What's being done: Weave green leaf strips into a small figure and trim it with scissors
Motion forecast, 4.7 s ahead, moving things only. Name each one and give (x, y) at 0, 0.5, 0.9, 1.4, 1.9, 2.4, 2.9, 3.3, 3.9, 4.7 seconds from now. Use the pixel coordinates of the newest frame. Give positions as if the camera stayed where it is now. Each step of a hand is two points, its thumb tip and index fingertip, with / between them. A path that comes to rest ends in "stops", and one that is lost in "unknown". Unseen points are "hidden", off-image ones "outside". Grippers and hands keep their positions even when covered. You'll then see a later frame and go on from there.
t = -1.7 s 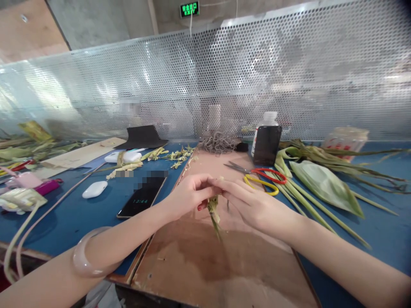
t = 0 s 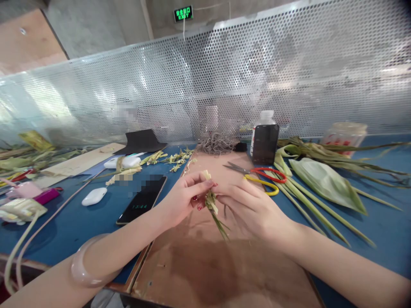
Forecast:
right hand: (228, 206)/(214, 203) (227, 205)/(215, 205) (230, 206)/(218, 207) (235, 202)/(219, 199) (230, 199)/(218, 199) (230, 202)/(219, 206) (226, 194)/(221, 184) (214, 204)/(217, 199) (212, 197)/(217, 202) (217, 200)/(215, 207)

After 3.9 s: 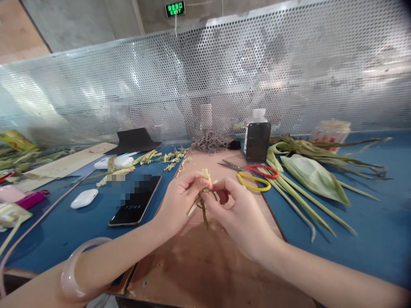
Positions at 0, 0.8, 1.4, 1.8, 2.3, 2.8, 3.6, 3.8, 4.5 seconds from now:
small woven green leaf figure: (201, 198) (203, 193) (204, 196) (204, 197) (203, 203) (203, 201) (209, 199) (209, 199) (209, 202)
short grey string: (210, 196) (210, 202) (212, 209) (211, 207) (212, 211) (208, 207) (215, 202) stops
left hand: (210, 179)/(210, 191) (206, 174)/(205, 186) (210, 178)/(208, 189) (211, 180)/(210, 187) (211, 187)/(214, 192) (212, 185)/(214, 190) (212, 186)/(210, 191) (212, 186)/(211, 193) (205, 196)/(210, 199)
right hand: (206, 195)/(211, 200) (211, 197)/(210, 205) (211, 201)/(215, 216) (210, 204)/(210, 217) (208, 211)/(214, 225) (208, 205)/(215, 215) (214, 198)/(211, 205) (216, 201)/(210, 204) (219, 209)/(226, 214)

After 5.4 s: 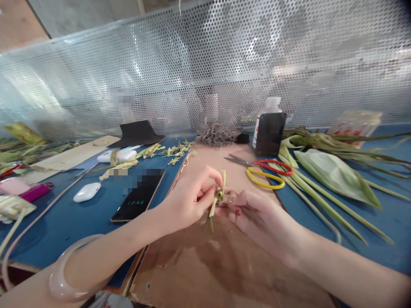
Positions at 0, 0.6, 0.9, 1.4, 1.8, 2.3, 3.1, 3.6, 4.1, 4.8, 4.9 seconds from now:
small woven green leaf figure: (218, 196) (218, 197) (217, 197) (219, 194) (223, 197) (225, 196) (223, 204) (224, 201) (221, 198) stops
short grey string: (235, 206) (226, 200) (224, 199) (225, 194) (221, 207) (225, 189) (221, 195) stops
left hand: (214, 191)/(219, 187) (214, 195)/(228, 194) (218, 204)/(229, 196) (220, 197)/(223, 197) (223, 198)/(220, 203) (226, 187)/(221, 193) (227, 194)/(223, 196) (226, 192)/(219, 199) (226, 189)/(221, 191) (224, 196)/(218, 203) (225, 193)/(219, 199)
right hand: (233, 203)/(243, 212) (230, 204)/(239, 215) (229, 207)/(238, 216) (236, 191)/(236, 200) (229, 187)/(228, 196) (234, 184)/(233, 190) (227, 192)/(211, 190) (228, 185)/(226, 192) (228, 185)/(232, 193) (225, 189)/(230, 201) (227, 187)/(227, 195)

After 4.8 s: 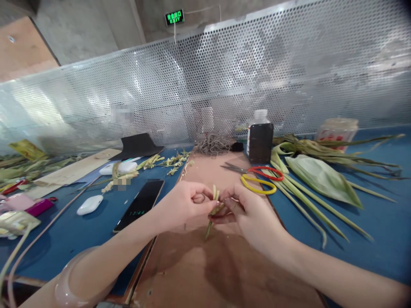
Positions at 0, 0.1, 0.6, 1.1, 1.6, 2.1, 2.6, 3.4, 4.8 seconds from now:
small woven green leaf figure: (216, 207) (215, 206) (211, 198) (211, 200) (207, 194) (205, 191) (211, 202) (217, 210) (213, 198)
short grey string: (218, 203) (218, 201) (206, 199) (205, 207) (208, 211) (220, 181) (221, 185) (224, 202) (209, 200)
left hand: (218, 203)/(213, 210) (219, 200)/(214, 206) (219, 188)/(213, 196) (215, 188)/(210, 193) (209, 182)/(208, 187) (208, 180)/(204, 187) (213, 188)/(208, 195) (218, 194)/(212, 204) (215, 186)/(212, 194)
right hand: (219, 196)/(224, 207) (221, 195)/(221, 202) (198, 220)/(204, 218) (213, 217)/(218, 233) (215, 225)/(228, 244) (240, 178)/(253, 192) (233, 180)/(240, 193) (220, 206)/(225, 215) (214, 202)/(218, 196)

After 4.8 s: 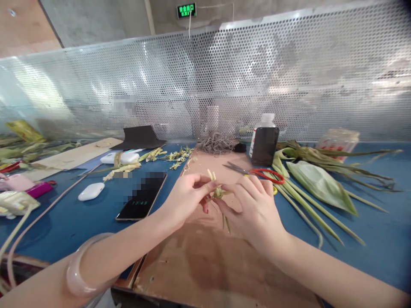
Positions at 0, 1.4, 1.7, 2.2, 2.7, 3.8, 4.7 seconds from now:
small woven green leaf figure: (218, 193) (218, 191) (218, 191) (220, 200) (219, 202) stops
short grey string: (215, 195) (215, 194) (216, 194) (220, 191) (221, 194) (220, 194) (224, 198)
left hand: (222, 182)/(218, 189) (223, 184)/(217, 192) (221, 184)/(217, 191) (223, 188)/(219, 194) (221, 191)/(219, 196) (214, 193)/(214, 198) (212, 194)/(220, 200)
right hand: (219, 198)/(223, 191) (221, 196)/(218, 194) (221, 196)/(219, 192) (227, 191)/(224, 195) (229, 193)/(228, 199) (231, 197)/(233, 204) (231, 203)/(229, 209)

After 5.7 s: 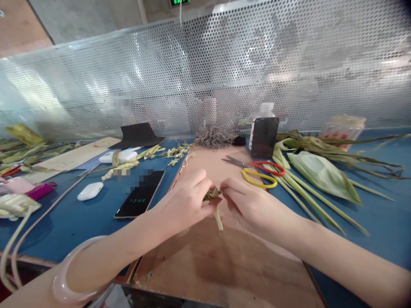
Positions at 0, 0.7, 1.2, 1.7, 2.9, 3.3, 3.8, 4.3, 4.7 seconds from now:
small woven green leaf figure: (212, 195) (213, 196) (214, 195) (216, 187) (216, 190) stops
short grey string: (219, 192) (219, 195) (219, 196) (219, 189) (222, 183) (217, 184) (219, 182) (220, 181) (221, 178)
left hand: (217, 197)/(213, 196) (214, 200)/(211, 198) (217, 199)/(216, 198) (213, 191)/(222, 190) (215, 189)/(218, 195) (212, 186)/(220, 191) (214, 184)/(218, 194) (215, 184)/(216, 194) (215, 183)/(214, 194)
right hand: (230, 197)/(223, 204) (230, 200)/(225, 206) (226, 202)/(226, 209) (225, 193)/(225, 201) (225, 176)/(224, 184) (219, 182)/(219, 187) (222, 179)/(220, 187) (225, 179)/(226, 188) (226, 177)/(227, 186)

